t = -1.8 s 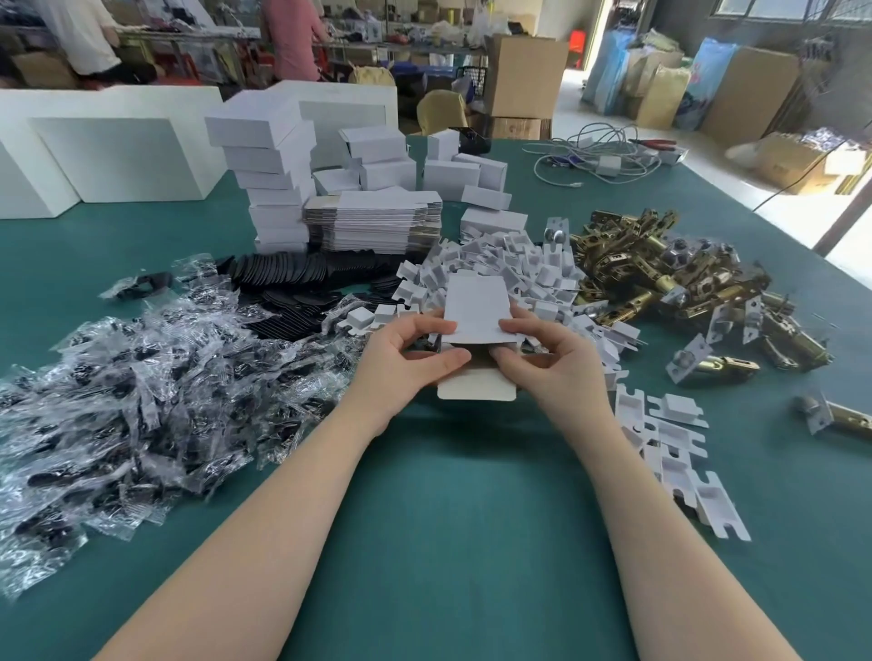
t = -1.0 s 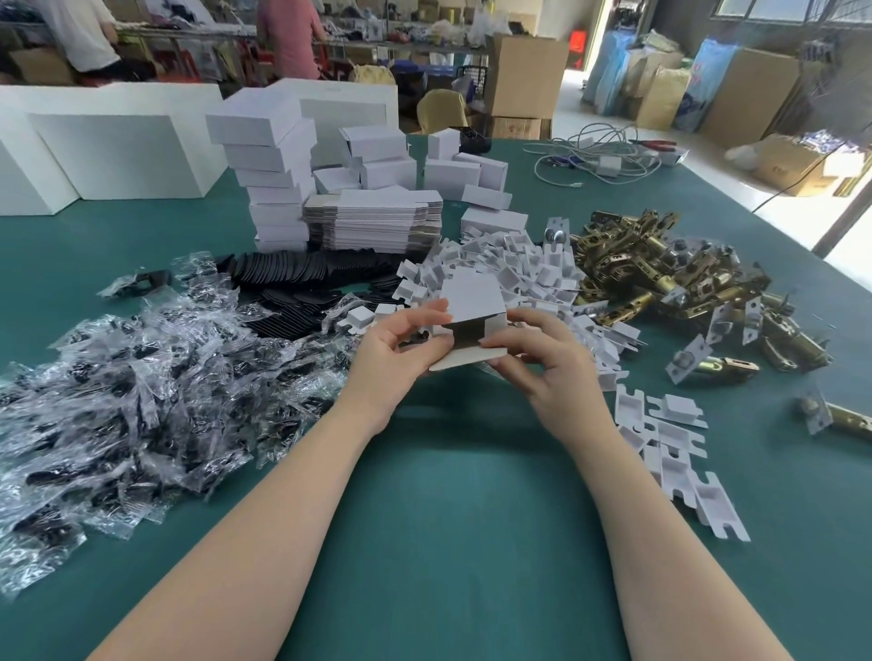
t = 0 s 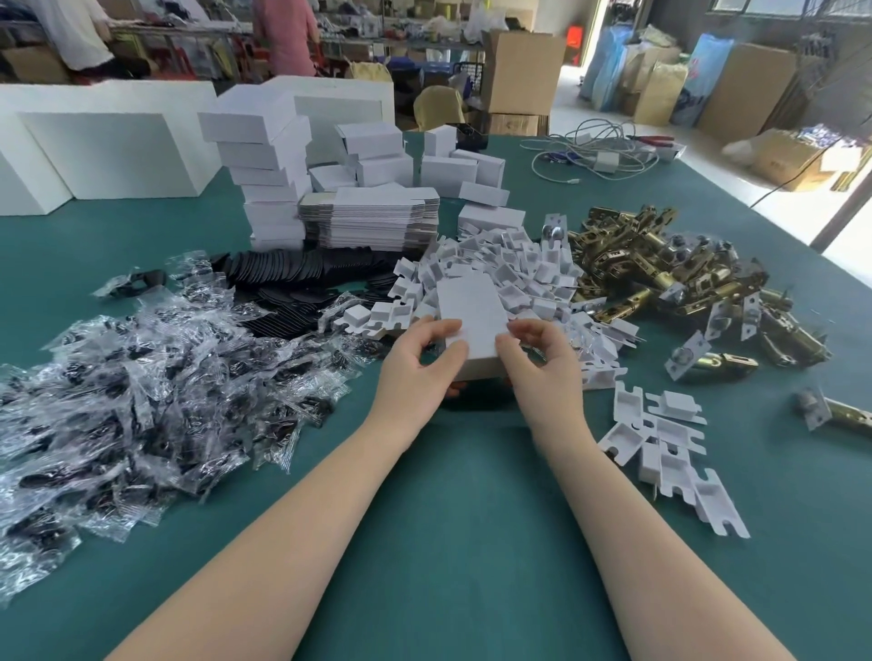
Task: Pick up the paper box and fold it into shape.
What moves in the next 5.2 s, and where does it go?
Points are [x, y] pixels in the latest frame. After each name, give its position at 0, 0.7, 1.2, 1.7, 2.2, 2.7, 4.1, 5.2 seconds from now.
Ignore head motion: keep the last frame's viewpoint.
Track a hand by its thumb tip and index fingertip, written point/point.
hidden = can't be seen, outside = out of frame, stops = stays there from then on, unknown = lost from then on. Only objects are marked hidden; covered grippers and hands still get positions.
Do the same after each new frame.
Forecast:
white paper box: [473, 322] [469, 290] [471, 288] [472, 291] [472, 289] [475, 291] [471, 294] [476, 332]
left hand: [464, 339]/[467, 319] [457, 346]/[457, 303] [460, 337]/[459, 301] [464, 338]/[460, 303] [467, 342]/[461, 302] [477, 346]/[463, 305] [468, 327]/[470, 307] [455, 329]/[433, 263]
right hand: [501, 333]/[505, 325] [497, 339]/[499, 305] [501, 333]/[506, 298] [501, 331]/[507, 300] [500, 330]/[509, 299] [507, 320]/[510, 303] [469, 339]/[490, 303] [500, 325]/[535, 268]

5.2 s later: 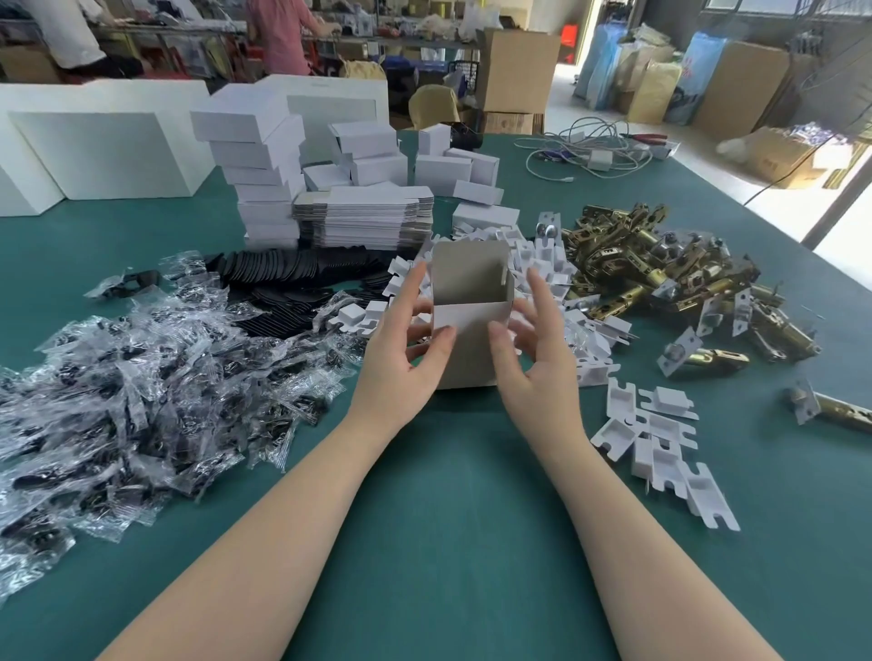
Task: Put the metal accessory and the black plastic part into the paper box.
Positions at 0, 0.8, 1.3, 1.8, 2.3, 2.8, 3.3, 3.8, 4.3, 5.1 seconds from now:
brass door latch: [704, 357] [709, 350] [619, 187] [477, 276] hidden hidden hidden hidden hidden hidden
small white plastic insert: hidden hidden hidden hidden [583, 353] [577, 353] [509, 274] hidden hidden hidden
left hand: [449, 327]/[427, 261] [457, 344]/[452, 319] [454, 340]/[448, 314] [451, 340]/[448, 312] [454, 340]/[448, 314] [451, 342]/[448, 316] [453, 341]/[448, 316] [453, 338]/[448, 314] [450, 335]/[446, 288] [323, 301]/[309, 287]
right hand: [493, 323]/[528, 265] [745, 363]/[736, 349] [667, 153]/[663, 122] [479, 257]/[479, 235] [576, 353]/[570, 335] [567, 329]/[571, 328] [519, 259]/[514, 257] [477, 310]/[493, 304] [463, 345]/[481, 321] [462, 345]/[483, 314]

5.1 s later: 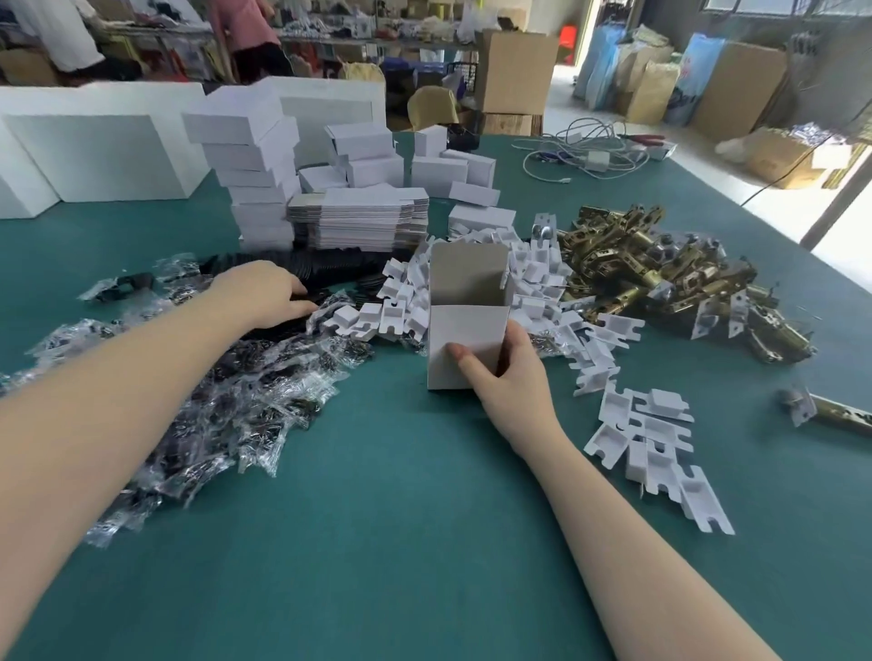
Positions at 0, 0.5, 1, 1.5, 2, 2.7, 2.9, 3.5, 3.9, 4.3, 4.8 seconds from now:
black strike plate: hidden hidden [321, 248] [329, 251] [344, 236] [360, 183] [467, 194] [481, 244] [475, 289] [475, 283] hidden
left hand: [316, 303]/[303, 289] [305, 298]/[295, 293] [316, 235]/[329, 237] [335, 235]/[335, 236] [333, 243]/[340, 207] [360, 199]/[369, 195] [451, 210]/[456, 188] [467, 237]/[479, 233] [475, 277]/[486, 277] [468, 279]/[481, 277] [470, 286]/[480, 291]
right hand: [456, 348]/[477, 316] [453, 345]/[474, 314] [453, 344]/[474, 314] [452, 344]/[473, 319] [451, 344]/[471, 319] [452, 341]/[471, 314] [451, 342]/[471, 315] [451, 341]/[471, 319] [451, 341]/[471, 316] [471, 329]/[477, 308] [469, 328]/[475, 310]

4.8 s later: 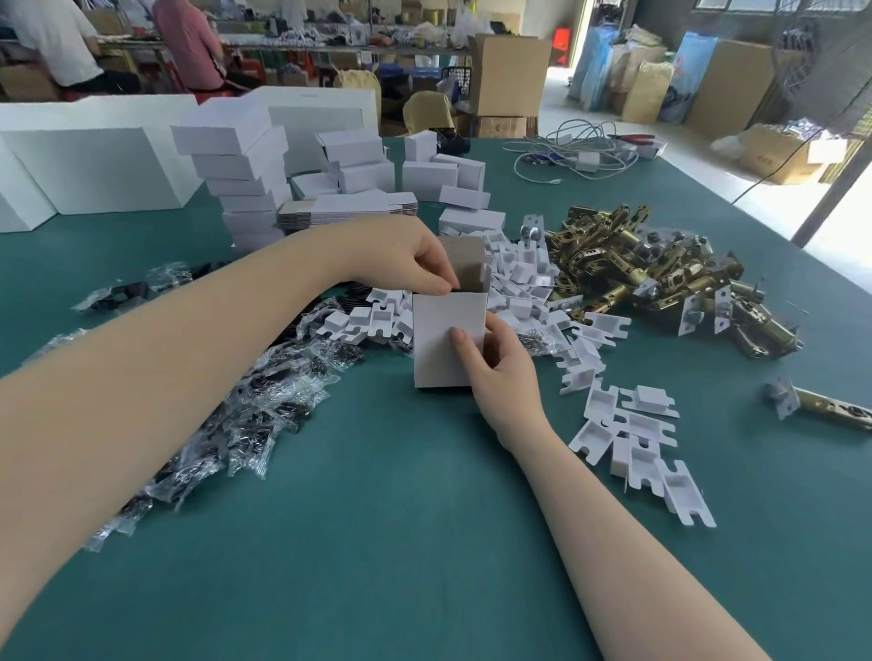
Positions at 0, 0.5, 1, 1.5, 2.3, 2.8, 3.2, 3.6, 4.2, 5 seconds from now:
white paper box: [450, 327] [448, 327] [452, 329] [451, 329] [451, 329] [449, 339] [451, 338] [446, 344] stops
small clear bag of screws: hidden hidden [216, 332] [415, 211] hidden hidden hidden hidden hidden hidden
left hand: [455, 287]/[465, 292] [261, 343]/[257, 338] [218, 340]/[228, 318] [396, 206]/[414, 175] [434, 292]/[442, 284] [418, 303]/[435, 302] [423, 303]/[451, 302] [426, 303]/[434, 275] [433, 315]/[439, 294] [428, 314]/[436, 304]
right hand: [456, 329]/[463, 311] [445, 339]/[463, 313] [446, 339]/[462, 314] [446, 340]/[462, 317] [448, 340]/[491, 278] [485, 300]/[465, 299] [482, 298]/[488, 262] [473, 307]/[476, 299] [461, 320]/[463, 304] [466, 318]/[464, 308]

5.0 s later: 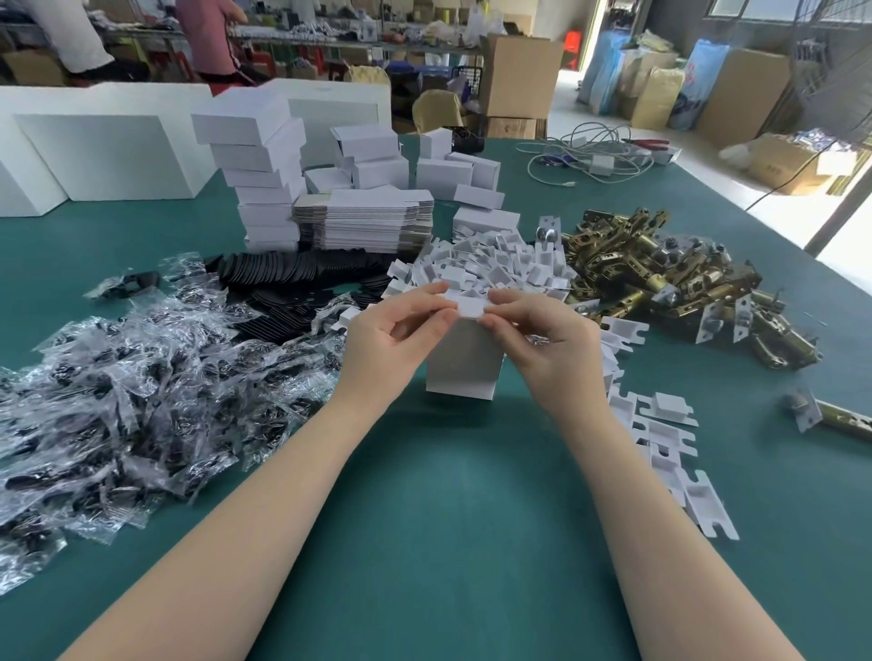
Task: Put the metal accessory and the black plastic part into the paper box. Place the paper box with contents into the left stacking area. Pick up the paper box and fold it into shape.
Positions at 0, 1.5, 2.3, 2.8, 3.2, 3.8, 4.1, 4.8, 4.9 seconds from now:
white paper box: [463, 346] [89, 117] [401, 343] [219, 172] [169, 203] [209, 234] stops
flat white paper box blank: hidden hidden hidden hidden hidden hidden hidden [405, 103] [448, 191]
left hand: [448, 313]/[457, 303] [76, 169]/[79, 172] [389, 318]/[373, 306] [181, 210]/[198, 198] [161, 213]/[131, 212] [171, 199]/[160, 208] [299, 106]/[295, 50] [366, 134]/[373, 102] [415, 209]/[413, 171]
right hand: [487, 318]/[485, 308] [455, 362]/[452, 351] [488, 306]/[470, 293] [472, 339]/[451, 321] [473, 338]/[444, 338] [466, 347]/[447, 344] [457, 354]/[446, 346] [455, 350]/[450, 340] [466, 336]/[470, 315]

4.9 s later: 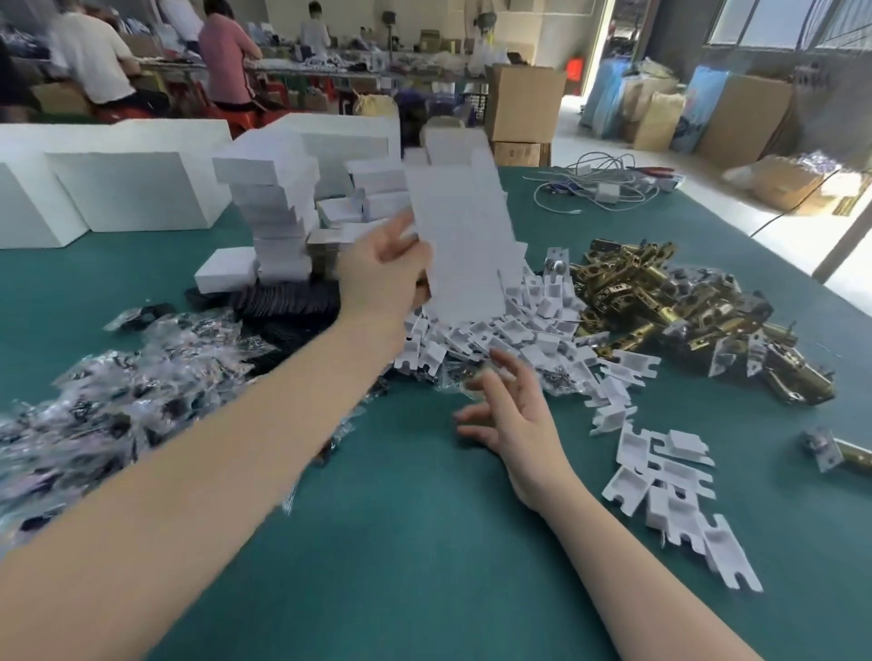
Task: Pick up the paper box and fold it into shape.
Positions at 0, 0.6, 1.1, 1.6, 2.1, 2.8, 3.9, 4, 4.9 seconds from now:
flat white paper box blank: [461, 232] [488, 358] [480, 351] [458, 342] [460, 343] [477, 335] [446, 360] [468, 375] [473, 399]
left hand: [428, 248]/[426, 213] [459, 399]/[457, 337] [442, 365]/[444, 329] [454, 375]/[421, 334] [464, 418]/[431, 345] [454, 383]/[446, 329] [430, 358]/[443, 356] [450, 377]/[461, 371] [439, 358]/[437, 395]
right hand: [478, 373]/[482, 351] [521, 372]/[535, 336] [522, 369]/[521, 341] [505, 367]/[466, 362] [484, 394]/[503, 345] [487, 382]/[508, 342] [469, 418]/[455, 367] [490, 374]/[474, 373] [509, 363]/[516, 412]

